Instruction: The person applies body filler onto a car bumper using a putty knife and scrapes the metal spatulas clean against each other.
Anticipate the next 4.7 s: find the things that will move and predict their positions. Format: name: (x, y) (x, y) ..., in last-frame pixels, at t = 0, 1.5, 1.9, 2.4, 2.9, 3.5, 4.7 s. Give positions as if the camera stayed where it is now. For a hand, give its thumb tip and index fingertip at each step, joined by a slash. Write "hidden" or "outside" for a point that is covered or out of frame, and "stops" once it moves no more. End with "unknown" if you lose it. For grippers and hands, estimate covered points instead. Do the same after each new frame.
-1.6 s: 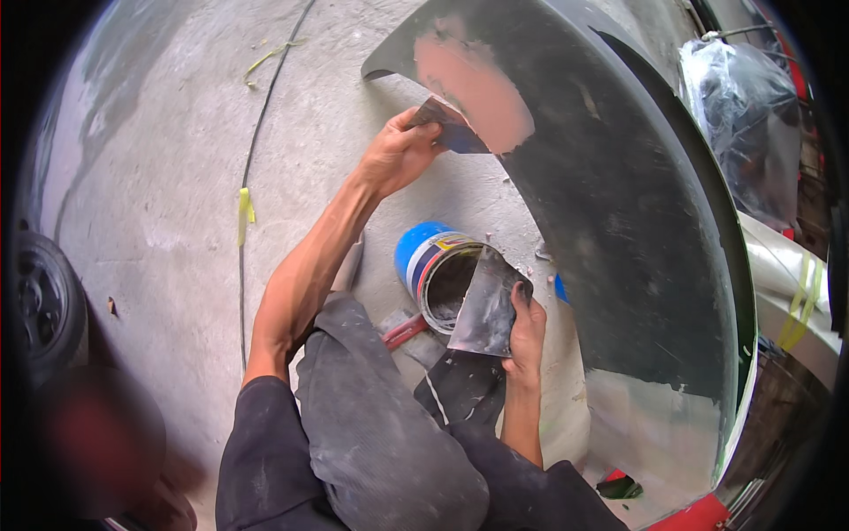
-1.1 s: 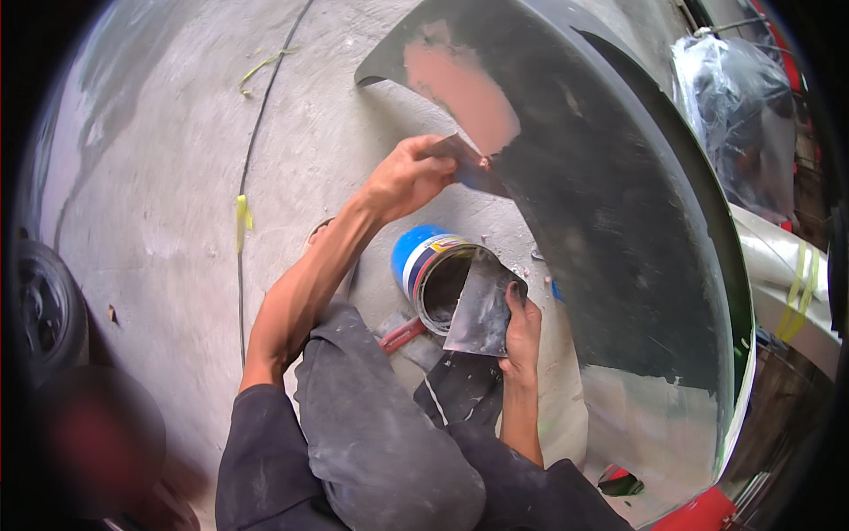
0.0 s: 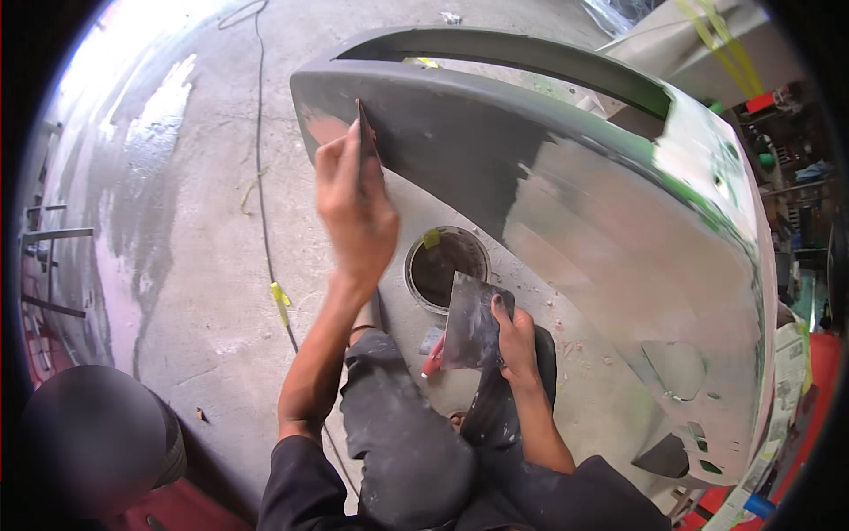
thin metal putty spreader: (367, 149) (351, 134) (366, 141) (441, 251) (326, 453) outside (286, 489)
wide stained metal spatula: (476, 323) (482, 321) (484, 319) (481, 313) (505, 372) (489, 445) (325, 419)
left hand: (368, 161)/(366, 122) (343, 139)/(350, 124) (358, 149)/(366, 120) (419, 258)/(439, 227) (289, 490)/(279, 432) (406, 522)/(416, 528) (288, 496)/(276, 472)
right hand: (494, 295)/(486, 315) (511, 292)/(504, 320) (511, 291)/(502, 318) (509, 286)/(499, 305) (549, 349)/(523, 333) (532, 427)/(499, 413) (323, 406)/(319, 388)

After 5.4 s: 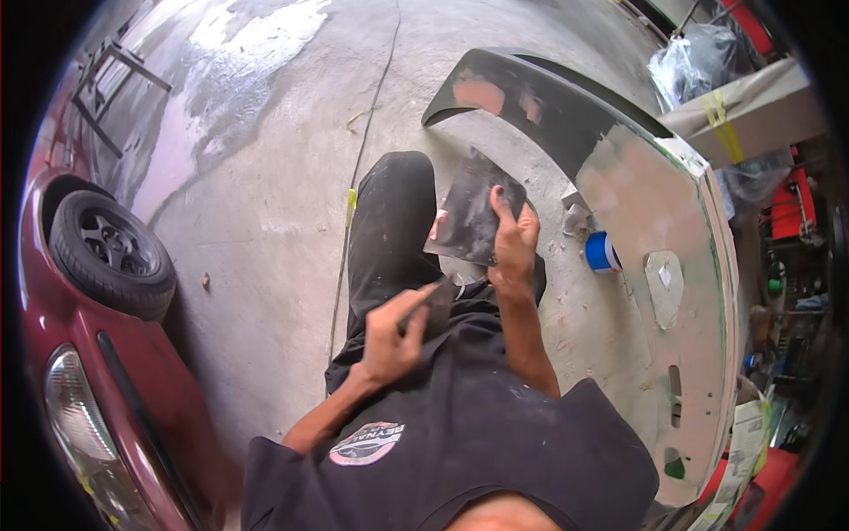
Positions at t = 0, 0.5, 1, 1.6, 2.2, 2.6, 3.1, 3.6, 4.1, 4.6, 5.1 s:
thin metal putty spreader: (430, 308) (410, 259) (455, 163) (506, 141) (482, 127) (473, 125) (478, 126) (443, 124) (332, 169) (307, 179) (335, 229)
wide stained metal spatula: (474, 211) (471, 226) (549, 253) (571, 277) (572, 277) (568, 280) (569, 280) (562, 278) (525, 237) (470, 217) (403, 214)
left hand: (422, 305)/(429, 285) (402, 254)/(403, 237) (447, 158)/(450, 154) (505, 140)/(505, 140) (492, 124)/(489, 121) (485, 122)/(480, 119) (484, 124)/(480, 119) (444, 122)/(440, 119) (323, 169)/(328, 169) (289, 163)/(300, 157) (325, 214)/(340, 178)
right hand: (499, 188)/(489, 187) (496, 204)/(487, 201) (570, 240)/(559, 230) (590, 266)/(577, 262) (590, 266)/(576, 263) (587, 267)/(574, 265) (587, 268)/(575, 266) (580, 265)/(568, 262) (545, 227)/(533, 222) (491, 195)/(478, 194) (424, 182)/(408, 181)

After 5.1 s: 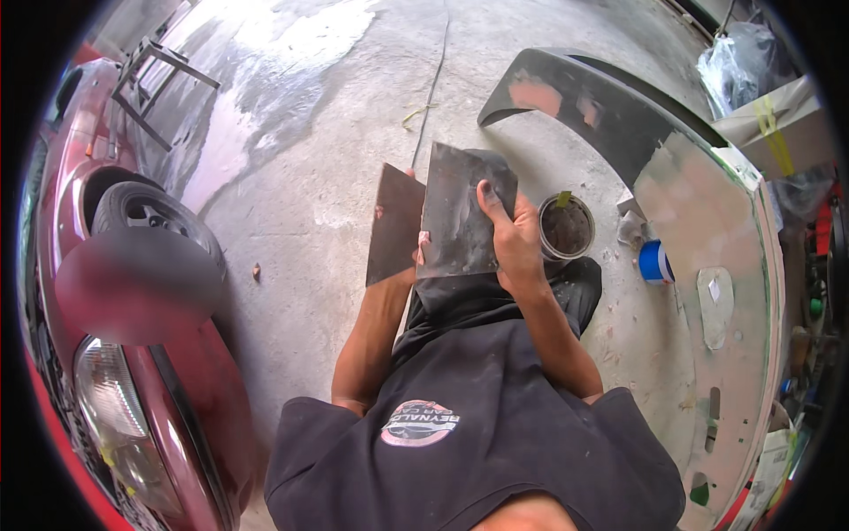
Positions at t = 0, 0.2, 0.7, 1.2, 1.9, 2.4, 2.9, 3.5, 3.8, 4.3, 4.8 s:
thin metal putty spreader: (395, 226) (407, 268) (419, 283) (414, 279) (404, 279) (406, 279) (392, 247) (401, 217) (435, 242) (439, 277) (437, 273)
wide stained metal spatula: (464, 212) (471, 201) (481, 214) (462, 236) (451, 227) (469, 229) (473, 239) (517, 234) (515, 236) (506, 228) (507, 239)
left hand: (386, 210)/(401, 176) (418, 220)/(462, 238) (449, 239)/(461, 271) (423, 224)/(460, 244) (418, 249)/(455, 273) (422, 237)/(452, 260) (414, 215)/(439, 220) (415, 199)/(430, 209) (445, 218)/(474, 225) (462, 242)/(491, 258) (455, 238)/(476, 251)
right hand: (485, 182)/(469, 180) (487, 174)/(476, 180) (489, 193)/(489, 197) (466, 216)/(464, 215) (458, 209)/(473, 217) (474, 215)/(476, 219) (482, 221)/(479, 231) (536, 210)/(529, 229) (532, 211)/(520, 214) (521, 207)/(516, 202) (517, 222)/(515, 217)

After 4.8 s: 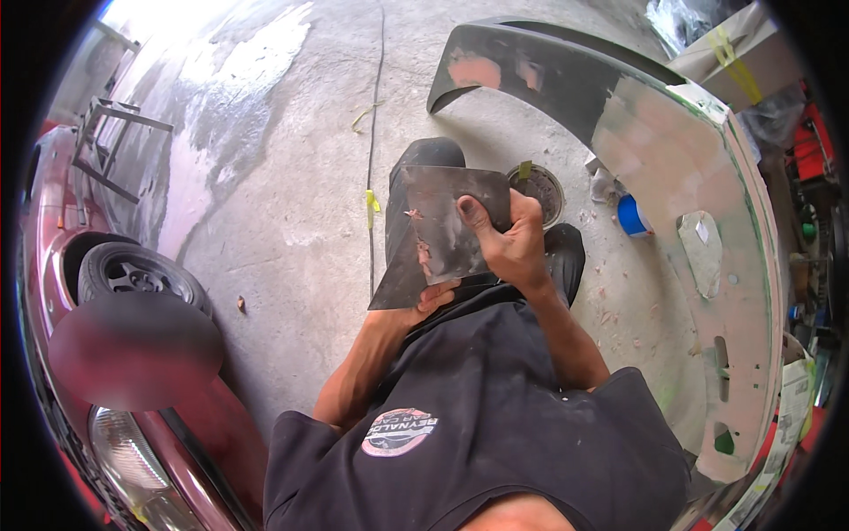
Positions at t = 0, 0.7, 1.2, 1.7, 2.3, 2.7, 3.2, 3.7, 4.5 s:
thin metal putty spreader: (399, 271) (421, 265) (417, 276) (402, 238) (377, 231) (371, 232) (432, 267) (414, 235) (432, 268)
wide stained metal spatula: (456, 222) (503, 199) (481, 210) (476, 226) (467, 222) (508, 188) (496, 194) (456, 240) (462, 207)
left hand: (410, 232)/(434, 241) (427, 237)/(455, 244) (428, 237)/(464, 250) (424, 226)/(441, 213) (370, 223)/(389, 215) (373, 251)/(364, 215) (435, 293)/(468, 249) (406, 269)/(429, 213) (413, 303)/(442, 247)
right hand: (462, 202)/(461, 198) (512, 177)/(508, 181) (487, 191)/(484, 190) (481, 211)/(481, 208) (476, 196)/(472, 196) (526, 161)/(515, 159) (512, 163)/(503, 176) (465, 205)/(458, 213) (481, 177)/(480, 198)

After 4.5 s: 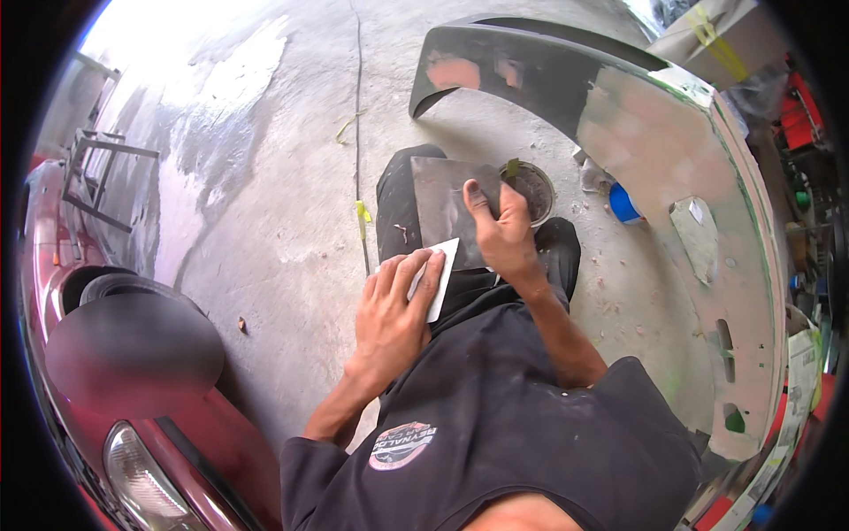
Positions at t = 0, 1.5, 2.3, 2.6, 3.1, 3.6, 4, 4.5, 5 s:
thin metal putty spreader: (430, 276) (424, 210) hidden hidden hidden hidden (379, 200) (373, 213) (359, 238)
wide stained metal spatula: (455, 212) (447, 222) (527, 212) (495, 214) (493, 216) (496, 219) (479, 223) (484, 220) (495, 231)
left hand: (413, 312)/(438, 254) (424, 215)/(429, 182) (509, 246)/(515, 206) (487, 232)/(492, 187) (365, 144)/(361, 141) (399, 183)/(380, 157) (407, 214)/(385, 183) (392, 218)/(362, 194) (361, 231)/(369, 219)
right hand: (472, 181)/(473, 202) (450, 213)/(445, 219) (536, 198)/(524, 212) (502, 208)/(502, 223) (503, 200)/(504, 220) (508, 190)/(507, 218) (496, 194)/(497, 223) (499, 190)/(501, 224) (513, 203)/(501, 219)

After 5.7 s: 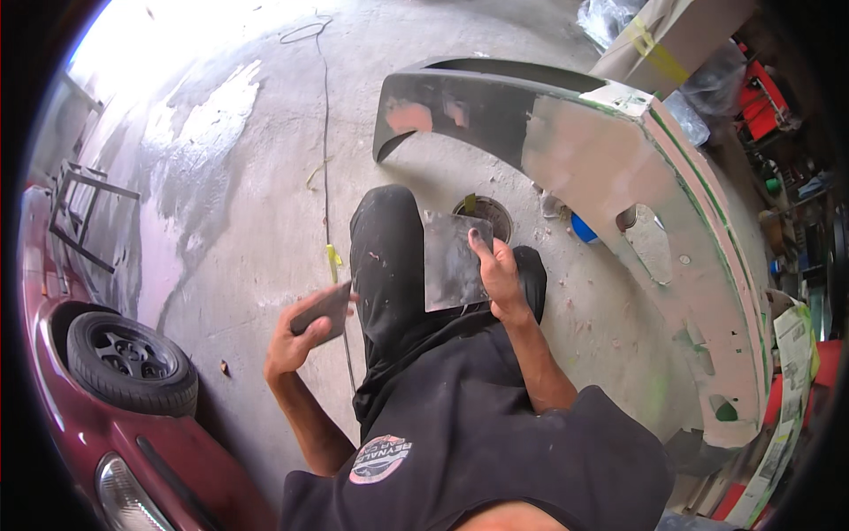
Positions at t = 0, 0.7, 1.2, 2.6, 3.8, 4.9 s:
thin metal putty spreader: (322, 312) (416, 314) (393, 293) (429, 315) (398, 296) (369, 281)
wide stained metal spatula: (458, 260) (440, 247) (420, 269) (435, 227) (455, 232) (427, 269)
left hand: (331, 321)/(343, 290) (408, 338)/(423, 286) (397, 300)/(400, 265) (419, 344)/(430, 286) (389, 318)/(396, 267) (364, 307)/(367, 253)
right hand: (471, 233)/(467, 254) (460, 215)/(457, 242) (431, 237)/(430, 253) (467, 212)/(455, 236) (483, 217)/(474, 243) (441, 248)/(439, 258)

